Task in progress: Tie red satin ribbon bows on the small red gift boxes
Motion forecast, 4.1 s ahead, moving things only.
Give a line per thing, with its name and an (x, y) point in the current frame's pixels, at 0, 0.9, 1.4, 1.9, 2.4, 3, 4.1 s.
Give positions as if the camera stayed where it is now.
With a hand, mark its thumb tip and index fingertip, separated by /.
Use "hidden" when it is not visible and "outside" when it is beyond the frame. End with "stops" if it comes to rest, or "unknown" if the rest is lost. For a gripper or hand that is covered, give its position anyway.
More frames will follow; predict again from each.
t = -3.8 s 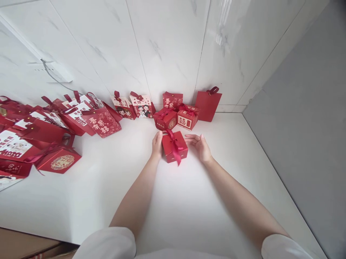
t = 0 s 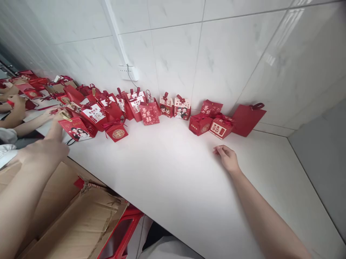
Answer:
red gift box with gold emblem and bow: (200, 124) (200, 127) (204, 138) (205, 149) (207, 150) stops
right hand: (217, 147)/(215, 150) (221, 142)/(214, 145) (223, 143)/(221, 136) (230, 142)/(225, 144) (220, 140)/(217, 139) (216, 145)/(218, 148) (224, 139)/(226, 148)

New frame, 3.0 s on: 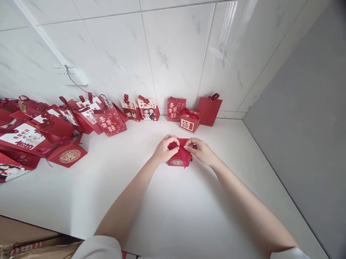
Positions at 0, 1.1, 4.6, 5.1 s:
left hand: (178, 147)/(179, 146) (171, 139)/(169, 139) unknown
right hand: (185, 146)/(187, 149) (190, 139)/(194, 146) unknown

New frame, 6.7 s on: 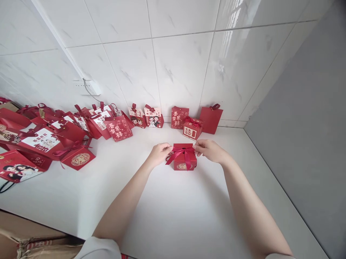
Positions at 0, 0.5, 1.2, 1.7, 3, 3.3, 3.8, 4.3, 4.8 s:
red gift box with gold emblem and bow: (184, 158) (188, 166) (189, 167) (189, 166) (188, 166) (187, 164) (183, 159) (185, 145) (186, 142)
left hand: (175, 148)/(173, 153) (180, 153)/(181, 151) (187, 161)/(188, 160) (185, 161)/(187, 160) (179, 159)/(173, 165) (175, 159)/(174, 157) (180, 168)/(177, 145) (181, 159)/(176, 145) (172, 152)/(169, 139)
right hand: (194, 147)/(198, 153) (198, 148)/(199, 153) (197, 158)/(201, 160) (196, 157)/(201, 160) (198, 157)/(202, 161) (198, 156)/(199, 156) (193, 167)/(189, 153) (191, 159)/(193, 141) (190, 151)/(196, 133)

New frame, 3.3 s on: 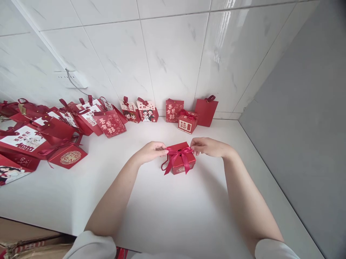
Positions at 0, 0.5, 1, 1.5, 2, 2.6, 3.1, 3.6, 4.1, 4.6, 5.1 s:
red gift box with gold emblem and bow: (181, 158) (178, 153) (179, 139) (180, 136) (184, 132) (178, 132) (184, 129) (174, 140) (176, 141) (101, 146) (47, 182)
left hand: (169, 154)/(168, 152) (175, 163)/(171, 139) (175, 153)/(170, 139) (166, 146)/(163, 134) (171, 150)/(174, 143) (156, 139)/(174, 137) (161, 141)/(175, 138) (160, 142)/(167, 140) (162, 142)/(168, 142) (144, 142)/(154, 139) (150, 143)/(158, 142)
right hand: (192, 150)/(194, 150) (188, 161)/(183, 147) (186, 153)/(188, 135) (185, 145)/(190, 127) (187, 143)/(196, 126) (181, 145)/(189, 129) (183, 144)/(200, 126) (178, 153)/(189, 130) (177, 153)/(185, 131) (109, 164)/(120, 131) (63, 196)/(63, 165)

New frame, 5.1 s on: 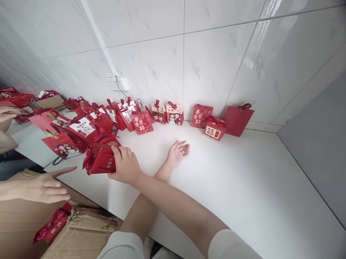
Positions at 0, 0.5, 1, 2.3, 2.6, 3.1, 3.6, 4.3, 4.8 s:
red gift box with gold emblem and bow: (101, 159) (92, 166) hidden hidden hidden hidden hidden hidden hidden
red gift box with cream label and bow: (215, 129) (215, 129) (215, 129) (204, 140) (201, 143) (198, 163) (200, 166) (196, 161) (197, 160)
right hand: (109, 172)/(112, 148) (97, 182)/(102, 154) (177, 142)/(177, 132) (219, 140)/(218, 128) (216, 134)/(215, 130) (222, 151)/(217, 151) (210, 160)/(225, 175) (213, 152)/(214, 154) (211, 158)/(221, 168)

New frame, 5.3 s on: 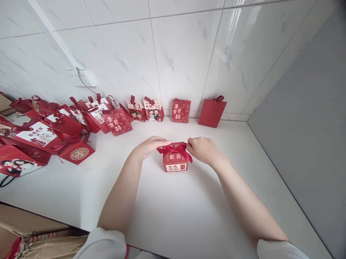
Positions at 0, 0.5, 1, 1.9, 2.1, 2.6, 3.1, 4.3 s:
red gift box with gold emblem and bow: hidden hidden hidden hidden (20, 164) (20, 164) (90, 174) (145, 146)
red gift box with cream label and bow: (175, 158) (178, 156) (178, 157) (179, 156) (180, 154) (184, 155) (188, 153) (203, 145)
left hand: (171, 144)/(171, 148) (170, 143)/(169, 146) (171, 145)/(166, 149) (171, 142)/(168, 148) (172, 141)/(174, 141) (102, 142)/(97, 135) (90, 156)/(81, 161) (146, 146)/(134, 135)
right hand: (191, 144)/(193, 152) (183, 145)/(178, 140) (177, 149)/(177, 150) (179, 148)/(178, 149) (181, 147)/(180, 148) (187, 146)/(186, 146) (189, 154)/(191, 141) (201, 142)/(211, 134)

